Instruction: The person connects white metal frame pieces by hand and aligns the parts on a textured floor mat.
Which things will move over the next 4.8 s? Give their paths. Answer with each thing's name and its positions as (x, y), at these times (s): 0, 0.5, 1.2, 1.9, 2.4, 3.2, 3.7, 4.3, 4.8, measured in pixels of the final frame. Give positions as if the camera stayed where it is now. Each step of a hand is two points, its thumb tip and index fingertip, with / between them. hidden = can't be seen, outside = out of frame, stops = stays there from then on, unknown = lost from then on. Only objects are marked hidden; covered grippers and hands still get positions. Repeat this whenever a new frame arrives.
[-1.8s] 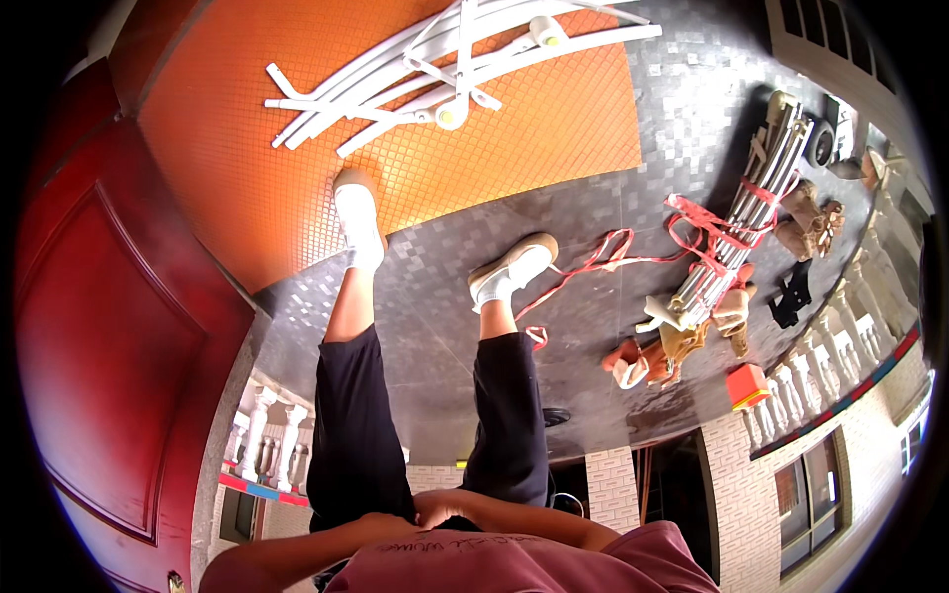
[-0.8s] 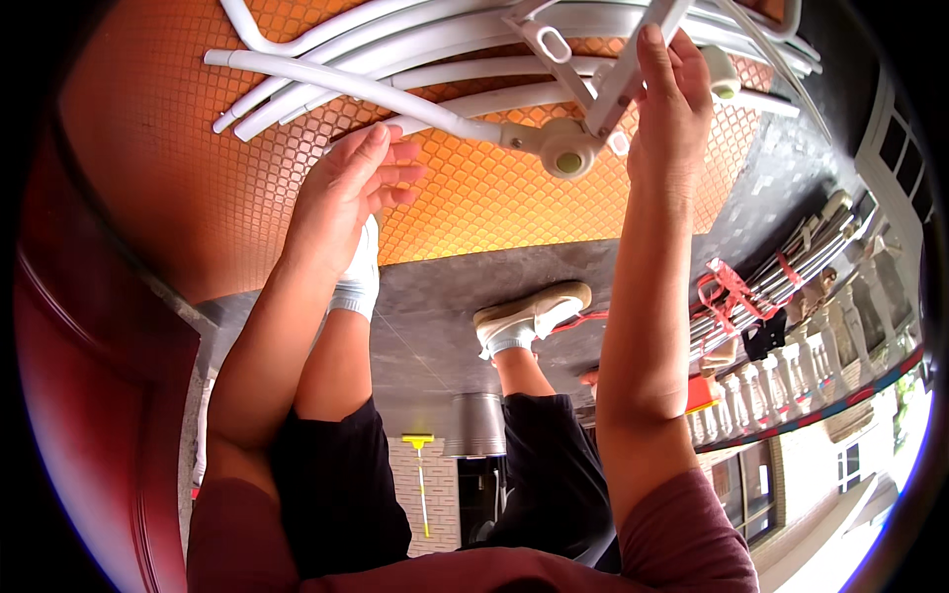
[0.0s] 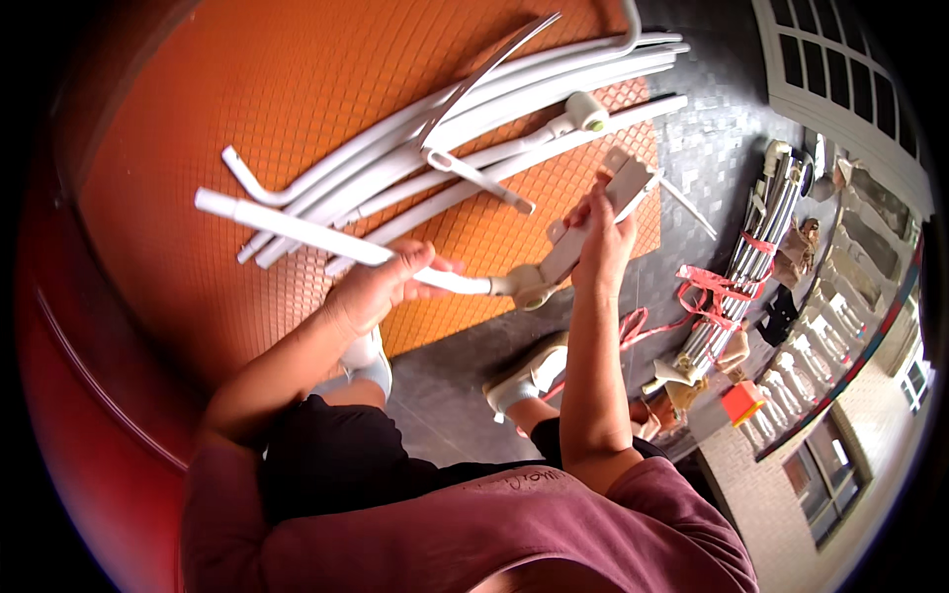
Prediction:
white hinged tube and bracket assembly: (531, 282) (520, 300) (508, 304) stops
white L-shaped metal bracket: (440, 159) (440, 159) (440, 159) (440, 159) (448, 152) (605, 180) (451, 220) (291, 249) (300, 248)
left hand: (421, 247)/(444, 268) (422, 264)/(443, 278) (433, 319)/(418, 342) (409, 254)/(404, 281) (396, 241)/(398, 261) (374, 232)/(384, 251) (327, 240)/(364, 182) (223, 193)/(251, 213) (213, 207)/(235, 206)
right hand: (598, 187)/(595, 176) (551, 205)/(548, 201) (538, 206)/(543, 205) (548, 176)/(551, 165) (466, 166)/(474, 154) (622, 170)/(560, 163) (469, 184)/(450, 227) (561, 139)/(557, 122) (592, 108)/(584, 106)

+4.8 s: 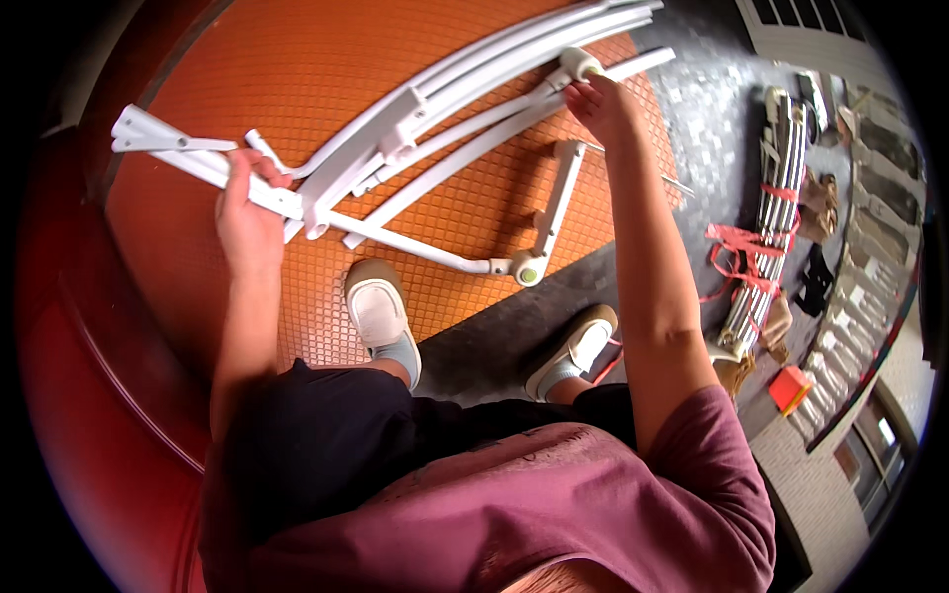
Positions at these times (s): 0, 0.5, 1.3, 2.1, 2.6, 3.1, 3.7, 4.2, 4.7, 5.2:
white L-shaped metal bracket: (316, 197) (320, 193) (220, 217) (245, 283) (364, 301) (383, 277) (368, 281) (370, 269) (380, 270) (373, 274)
white tube with green-button hinge: (486, 120) (494, 125) (549, 106) (871, 328) (730, 261) (701, 226) (695, 225) (702, 219) (708, 224) (696, 230)
left hand: (235, 156)/(256, 158) (226, 146)/(253, 153) (47, 208)/(113, 182) unknown
right hand: (589, 74)/(582, 77) (564, 57)/(559, 67) (544, 107)/outside (682, 241)/(668, 132) (612, 262)/(587, 190) (597, 249)/(556, 184) (602, 266)/(575, 229) (603, 260)/(572, 198) (603, 256)/(582, 187) (618, 271)/(575, 215)

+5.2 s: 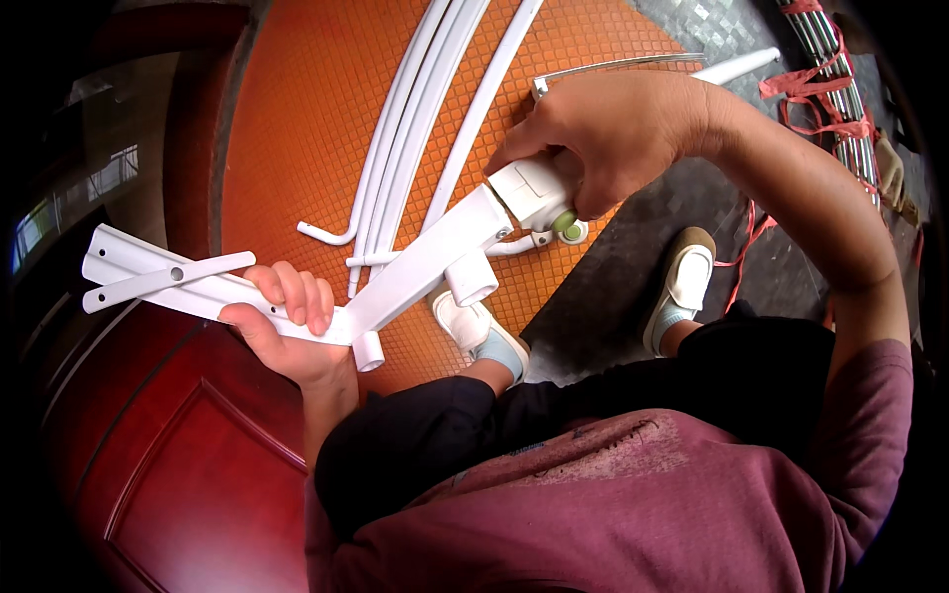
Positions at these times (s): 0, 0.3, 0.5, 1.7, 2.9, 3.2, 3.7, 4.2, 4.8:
white L-shaped metal bracket: (365, 314) (362, 307) (357, 305) (342, 313) (240, 498) (215, 510) (217, 471) (237, 415) (350, 308)
white tube with green-button hinge: (660, 104) (604, 125) (595, 124) (549, 154) (588, 75) (602, 49) (653, 19) (644, 30) (626, 21)
left hand: (215, 316)/(276, 302) (201, 324)/(263, 317) (196, 343)/(257, 324) (198, 350)/(254, 329) unknown
right hand: (589, 205)/(510, 176) (578, 204)/(489, 173) (571, 198)/(472, 159) (554, 219)/(462, 186) (610, 215)/(320, 161) (595, 202)/(314, 95) (542, 118)/(411, 56) (550, 133)/(457, 72) (565, 115)/(492, 94)

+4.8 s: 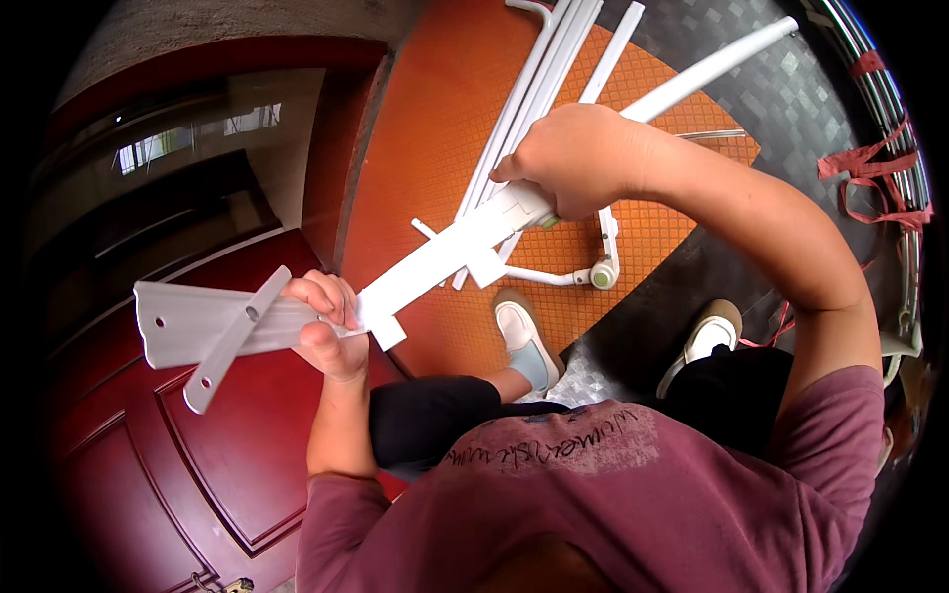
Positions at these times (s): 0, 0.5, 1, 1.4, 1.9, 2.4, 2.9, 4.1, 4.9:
white L-shaped metal bracket: (377, 302) (409, 303) (404, 307) (398, 312) (396, 315) (388, 316) (388, 317) (405, 314) (389, 326)
white tube with green-button hinge: (641, 111) (646, 126) (650, 123) (651, 134) (652, 132) (672, 128) (670, 131) (677, 124) (695, 129)
left hand: (305, 345)/(325, 307) (296, 291)/(338, 287) (301, 278)/(346, 282) (307, 271)/(351, 278) (308, 268)/(349, 276) (256, 297)/(337, 282) (262, 287)/(339, 281) (277, 271)/(337, 279) (266, 271)/(324, 287)
right hand: (569, 200)/(519, 177) (591, 222)/(550, 205) (600, 225)/(545, 204) (599, 232)/(538, 206) (598, 234)/(539, 213) (601, 244)/(566, 217) (599, 244)/(566, 217) (590, 252)/(562, 230) (605, 251)/(554, 223)

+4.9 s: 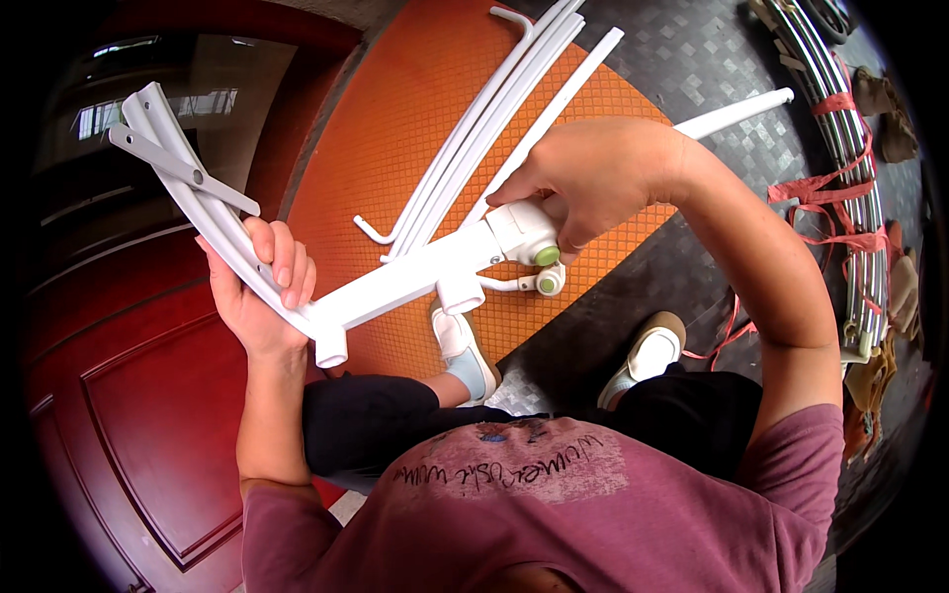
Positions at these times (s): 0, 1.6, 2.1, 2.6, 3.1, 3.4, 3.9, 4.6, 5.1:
white L-shaped metal bracket: (331, 314) (278, 312) (280, 307) (273, 307) (286, 306) (288, 307) (321, 286) (313, 301) (310, 302)
white tube with green-button hinge: (675, 136) (635, 76) (601, 92) (577, 99) (606, 101) (604, 94) (566, 108) (446, 200) (525, 87)
left hand: (200, 236)/(261, 261) (143, 274)/(189, 312) (134, 273)/(182, 310) (130, 280)/(177, 313) (147, 260)/(199, 292) (155, 238)/(214, 270) (239, 194)/(253, 166) (188, 207)/(265, 155) (162, 215)/(218, 242)
right hand: (572, 248)/(519, 217) (607, 157)/outside (568, 82)/outside (558, 119)/(547, 96) outside/(568, 12) outside/(561, 15) (524, 85)/(502, 90) (442, 252)/(454, 217) (460, 117)/(462, 111)

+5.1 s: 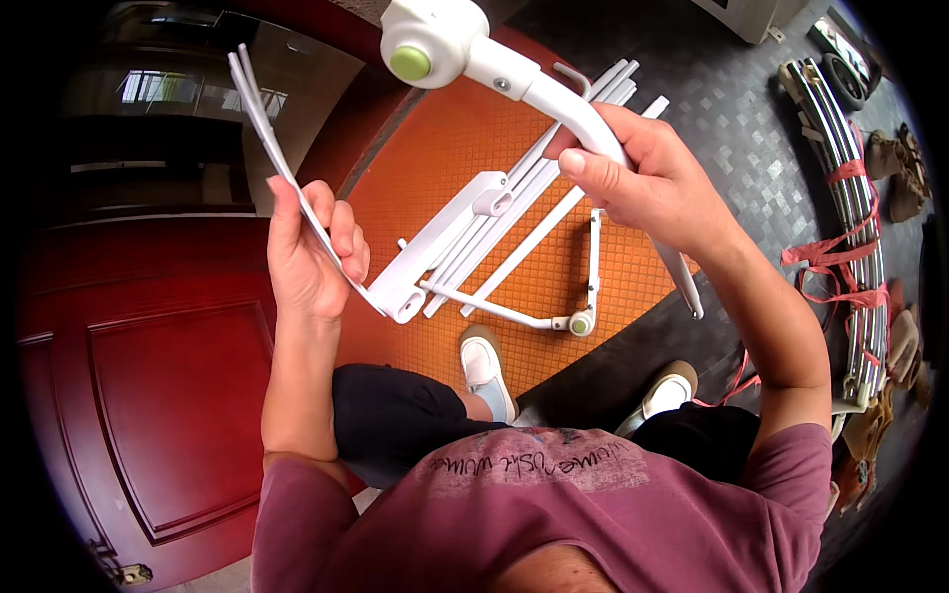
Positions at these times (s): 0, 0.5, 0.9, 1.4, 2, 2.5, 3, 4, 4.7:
white L-shaped metal bracket: (391, 294) (373, 293) (383, 283) (381, 291) (387, 285) (372, 264) (371, 247) (317, 294) (302, 304)
white tube with green-button hinge: (608, 151) (615, 145) (650, 176) (651, 188) (649, 188) (578, 140) (560, 91) (525, 138) (489, 151)
left hand: (265, 180)/(316, 221) (258, 197)/(307, 245) (260, 179)/(304, 231) (256, 181)/(309, 232) (263, 185)/(316, 233) (322, 171)/(331, 197) (331, 165)/(337, 156) (285, 261)/(258, 191) (231, 254)/(216, 189)
right hand: (563, 165)/(556, 160) (607, 103)/(582, 141) (629, 79)/(598, 114) (636, 71)/(608, 114) (667, 73)/(643, 87) (641, 80)/(614, 97) (675, 72)/(656, 70) (660, 91)/(640, 94) (624, 126)/(602, 122)

